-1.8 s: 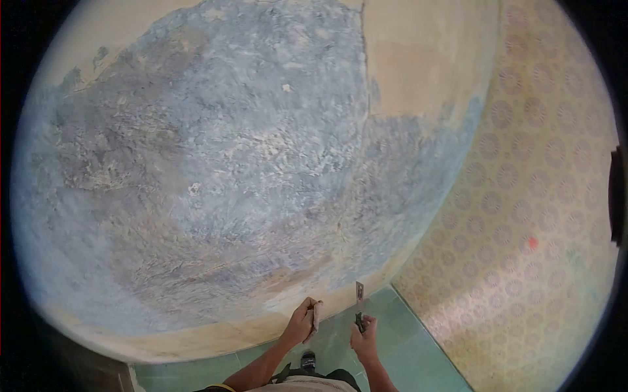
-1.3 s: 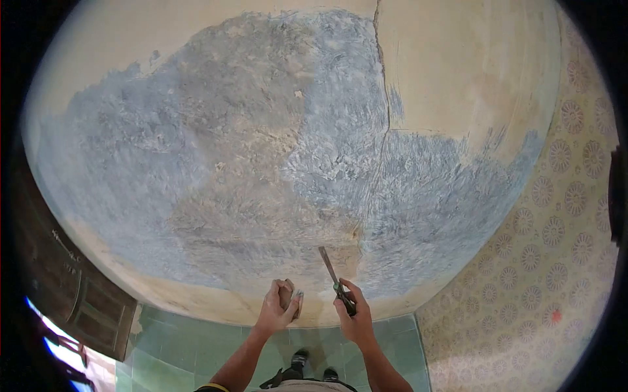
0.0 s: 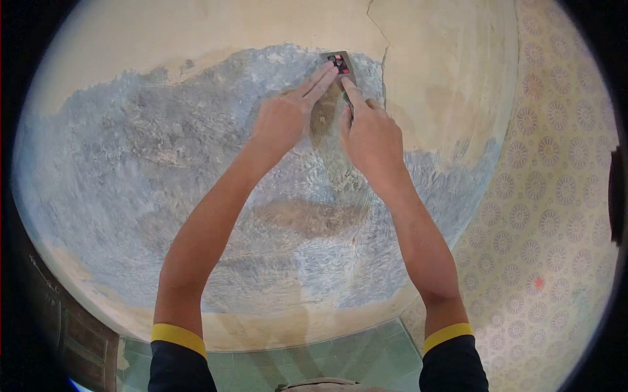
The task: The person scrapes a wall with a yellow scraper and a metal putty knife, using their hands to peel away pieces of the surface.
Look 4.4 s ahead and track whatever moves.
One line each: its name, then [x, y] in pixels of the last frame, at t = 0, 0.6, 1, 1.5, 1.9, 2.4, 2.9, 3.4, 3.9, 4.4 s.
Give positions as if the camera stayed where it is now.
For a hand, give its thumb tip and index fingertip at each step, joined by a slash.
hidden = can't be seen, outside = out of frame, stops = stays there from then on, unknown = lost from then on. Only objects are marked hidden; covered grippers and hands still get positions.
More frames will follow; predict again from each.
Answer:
putty knife with green and black handle: [345, 82] [338, 69] [337, 74] [338, 75] [335, 71] [341, 77] [339, 81] [337, 79] [336, 80] [344, 78]
left hand: [300, 106]/[332, 68] [306, 92]/[327, 54] [303, 93]/[326, 59] [298, 94]/[329, 61] [302, 87]/[333, 54] [311, 87]/[333, 61] [310, 94]/[333, 55] [311, 94]/[335, 53] [313, 93]/[331, 55] [321, 88]/[340, 52]
right hand: [347, 113]/[349, 81] [342, 100]/[341, 76] [340, 103]/[337, 79] [336, 107]/[333, 83] [336, 101]/[333, 80] [343, 107]/[339, 83] [332, 106]/[348, 81] [329, 99]/[349, 71] [325, 102]/[346, 75] [335, 96]/[351, 73]

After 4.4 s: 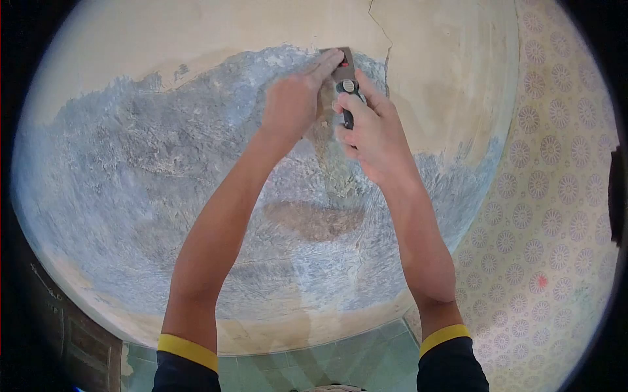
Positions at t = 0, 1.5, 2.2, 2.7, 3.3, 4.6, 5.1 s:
left hand: [323, 92]/[342, 53] [318, 82]/[343, 50] [303, 106]/[328, 64] [304, 102]/[328, 63] [311, 94]/[336, 60] [319, 100]/[343, 67] [313, 86]/[334, 53]
right hand: [339, 102]/[354, 76] [343, 98]/[357, 67] [355, 116]/[349, 76] [346, 101]/[352, 80] [352, 97]/[345, 88] [362, 109]/[366, 87] [345, 95]/[349, 73]

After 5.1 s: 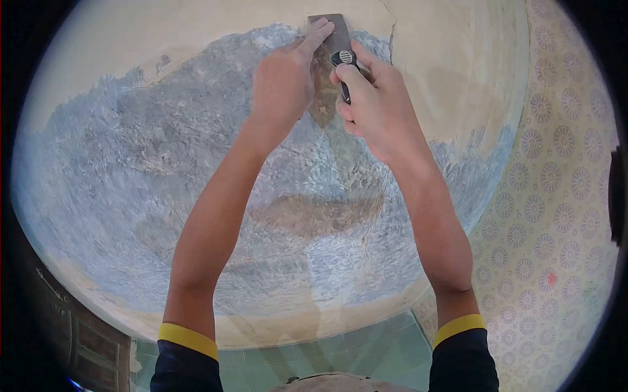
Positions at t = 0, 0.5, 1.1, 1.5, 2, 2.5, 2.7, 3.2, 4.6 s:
putty knife with green and black handle: [342, 52] [347, 61] [344, 63] [339, 57] [338, 62] [341, 65] [341, 70] [335, 71] [338, 64]
left hand: [307, 67]/[329, 29] [309, 70]/[335, 33] [308, 81]/[327, 41] [311, 66]/[332, 26] [310, 72]/[329, 31] [312, 79]/[330, 38] [318, 85]/[331, 42] [304, 77]/[327, 38] [305, 72]/[323, 37]
right hand: [343, 73]/[347, 50] [344, 85]/[345, 60] [340, 80]/[348, 55] [341, 81]/[351, 58] [336, 86]/[349, 58] [339, 89]/[350, 61] [341, 89]/[351, 59] [334, 89]/[347, 62] [331, 84]/[344, 54]

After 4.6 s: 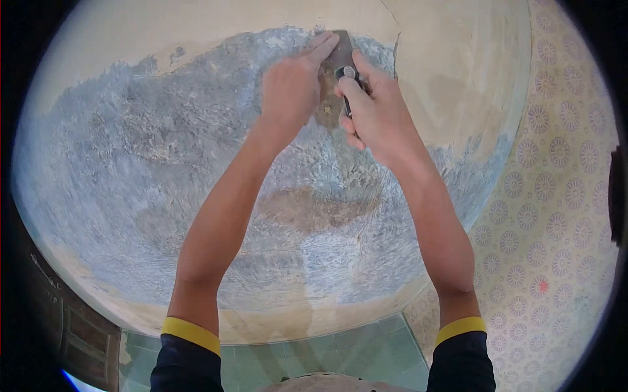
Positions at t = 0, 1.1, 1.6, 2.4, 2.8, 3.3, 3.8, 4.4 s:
putty knife with green and black handle: [345, 68] [328, 217] [321, 348] [293, 371] [264, 383] [199, 341] [200, 259] [155, 100]
small dusty metal scraper: hidden hidden [313, 359] [276, 390] outside [192, 366] [157, 285] [150, 137]
left hand: [314, 73]/[333, 42] [299, 222]/[315, 194] [306, 353]/[309, 339] outside/[271, 389] outside [195, 370]/[190, 367] [168, 284]/[163, 278] [156, 136]/[144, 95]
right hand: [339, 86]/[352, 59] [328, 236]/[337, 205] [314, 360]/[320, 362] [292, 375]/[292, 378] [261, 380]/[264, 387] [203, 351]/[203, 347] [200, 282]/[206, 272] [154, 130]/[163, 92]

